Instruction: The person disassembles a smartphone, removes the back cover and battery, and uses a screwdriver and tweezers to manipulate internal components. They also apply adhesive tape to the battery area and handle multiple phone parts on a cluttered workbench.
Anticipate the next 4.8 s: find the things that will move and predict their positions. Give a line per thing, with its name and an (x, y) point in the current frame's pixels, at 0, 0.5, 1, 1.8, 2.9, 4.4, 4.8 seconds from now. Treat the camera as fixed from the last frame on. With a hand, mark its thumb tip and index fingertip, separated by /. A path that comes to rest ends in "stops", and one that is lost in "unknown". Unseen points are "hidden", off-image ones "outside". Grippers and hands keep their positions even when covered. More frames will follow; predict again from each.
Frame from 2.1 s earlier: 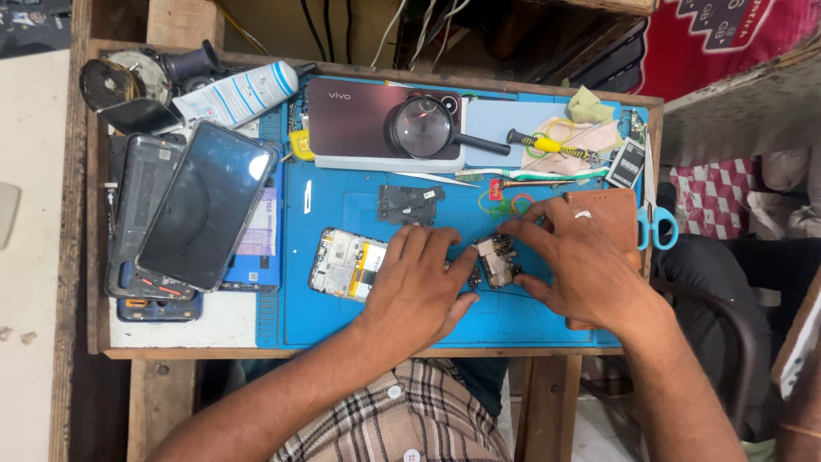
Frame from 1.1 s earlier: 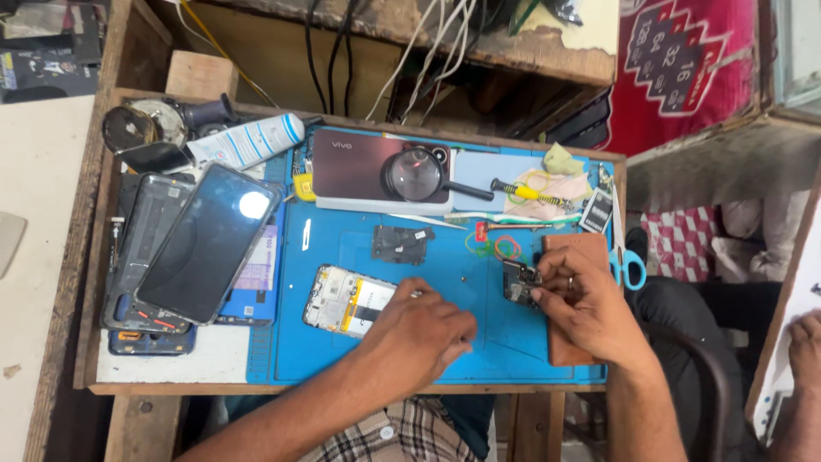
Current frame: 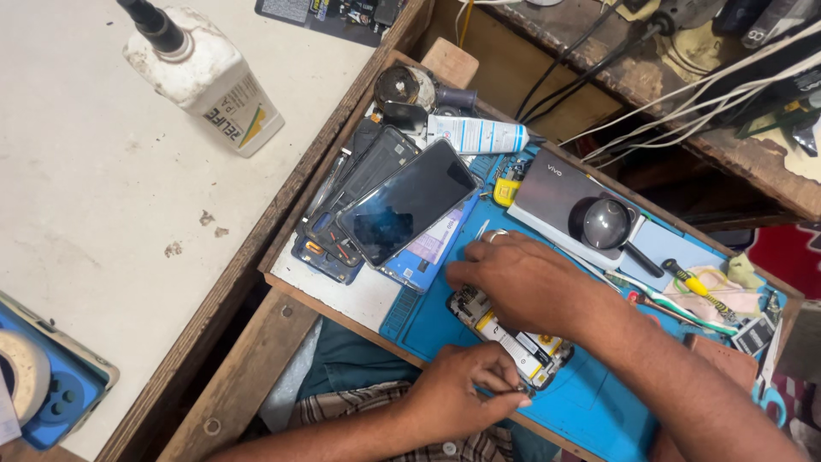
phone motherboard: (471, 304) (473, 303) (473, 298) (487, 292) stops
small circuit board with thin antenna wire: (526, 391) (542, 391) (536, 383) (521, 381) stops
left hand: (523, 402)/(510, 382) (540, 403)/(529, 383) (525, 420)/(535, 383) (480, 344)/(470, 322) (463, 297)/(459, 268) (456, 302)/(458, 282) (455, 303)/(457, 283)
right hand: (500, 297)/(451, 282) (512, 300)/(453, 285) (495, 289)/(453, 285) (493, 279)/(469, 275) (510, 274)/(498, 259) (503, 274)/(498, 267) (503, 272)/(499, 267)

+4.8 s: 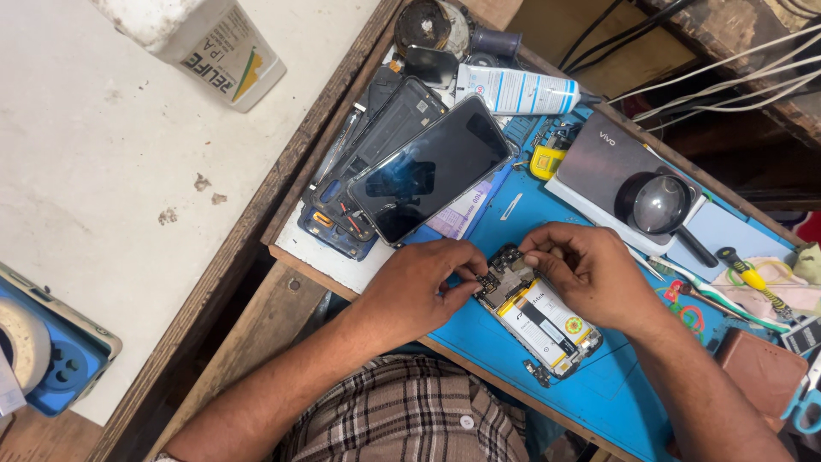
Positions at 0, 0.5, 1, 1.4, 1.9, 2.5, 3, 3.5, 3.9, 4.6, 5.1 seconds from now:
left hand: (475, 290)/(478, 270) (474, 292)/(481, 273) (466, 302)/(481, 278) (460, 311)/(475, 289) (455, 314)/(480, 293) (461, 313)/(477, 286) (458, 311)/(480, 285) (458, 309)/(477, 285) (452, 312)/(479, 284) (475, 322)/(521, 257) (482, 312)/(545, 257)
right hand: (528, 259)/(523, 254) (530, 262)/(525, 252) (527, 266)/(527, 251) (518, 271)/(526, 253) (516, 268)/(522, 249) (512, 263)/(511, 247) (517, 259)/(517, 247) (518, 265)/(520, 248) (514, 266)/(521, 254) (535, 406)/(598, 312) (562, 399)/(611, 373)

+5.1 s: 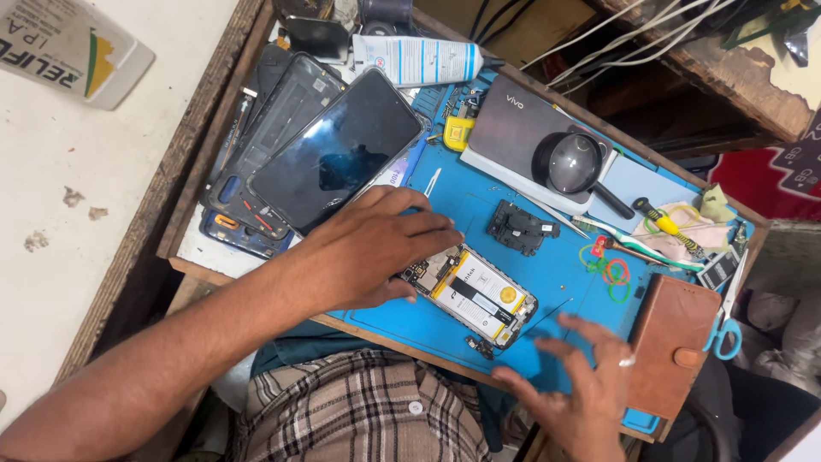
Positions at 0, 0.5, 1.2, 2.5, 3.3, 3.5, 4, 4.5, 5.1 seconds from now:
small circuit board with thin antenna wire: (481, 346) (495, 353) (527, 350) (496, 253) (542, 295) (548, 303) (546, 328) (540, 342) (544, 328)
left hand: (406, 301)/(459, 236) (418, 307)/(460, 257) (414, 306)/(461, 253) (450, 267)/(446, 260) (460, 262)/(453, 253) (456, 260)/(453, 252) (423, 272)/(453, 274) (424, 275)/(455, 280) (505, 265)/(527, 267)
right hand: (499, 370)/(540, 337) (501, 363)/(517, 347) (540, 352)/(548, 352) (514, 254)/(521, 251) (558, 297)/(567, 295) (566, 311)/(573, 309) (572, 331)/(578, 326) (557, 342)/(563, 338) (564, 332)/(570, 327)

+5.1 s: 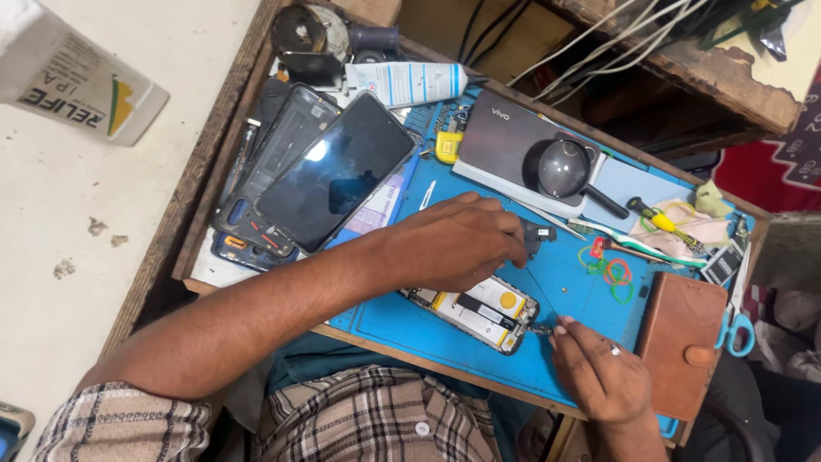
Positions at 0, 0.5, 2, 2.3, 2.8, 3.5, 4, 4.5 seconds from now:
opened phone with white and yellow battery: (473, 307) (484, 310) (493, 311) stops
left hand: (495, 268)/(517, 269) (523, 266)/(521, 268) (506, 287)/(494, 284) (508, 288)/(499, 284) (508, 285)/(499, 282) (504, 290)/(506, 279) stops
right hand: (558, 333)/(563, 328) (558, 332)/(562, 327) (539, 355)/(560, 324) (540, 354)/(551, 325) (541, 355)/(557, 327) (538, 354)/(554, 328) (550, 346)/(554, 324) (550, 344)/(558, 325)

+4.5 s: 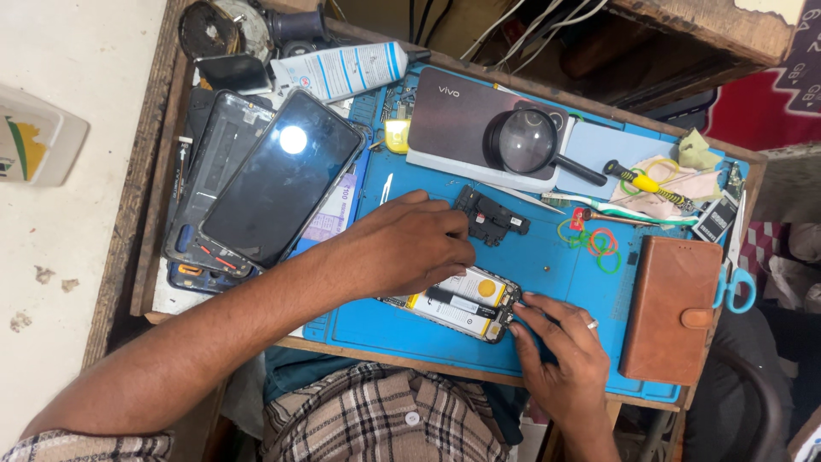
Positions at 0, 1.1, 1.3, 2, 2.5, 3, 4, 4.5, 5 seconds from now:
small circuit board with thin antenna wire: (509, 314) (506, 305) (508, 305) (487, 292) (472, 294) (474, 293) (468, 261) stops
opened phone with white and yellow battery: (455, 300) (455, 300) (454, 301) (447, 308) (444, 308) (442, 296) (424, 281) stops
left hand: (459, 278)/(460, 268) (468, 291)/(479, 275) (468, 292)/(482, 277) (477, 293)/(482, 282) (457, 292)/(465, 287) (415, 268)/(446, 258) (338, 266)/(353, 246) unknown
right hand: (515, 324)/(520, 305) (500, 326)/(523, 285) (502, 325)/(527, 287) (495, 298)/(514, 286) (488, 294)/(495, 300) (490, 299)/(493, 297) (521, 284)/(530, 274) (242, 410)/(221, 399) outside

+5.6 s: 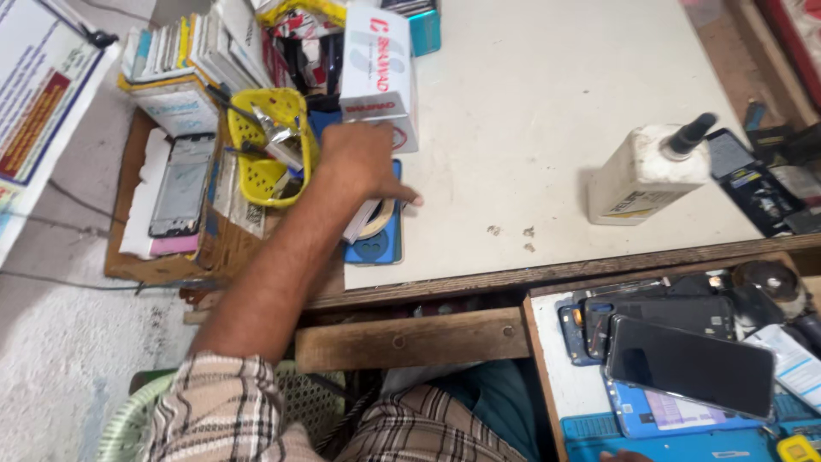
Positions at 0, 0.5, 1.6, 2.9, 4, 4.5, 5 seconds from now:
cream masking tape roll with red tape roll: (373, 218) (342, 199) (694, 352) outside outside outside outside
white battery packet with black label: (361, 216) (422, 227) (694, 255) hidden hidden hidden hidden
left hand: (413, 203)/(378, 145) (458, 208)/(423, 160) (654, 388)/(723, 271) outside outside outside outside
right hand: (577, 450)/(566, 423) (586, 446)/(580, 420) outside outside outside outside outside

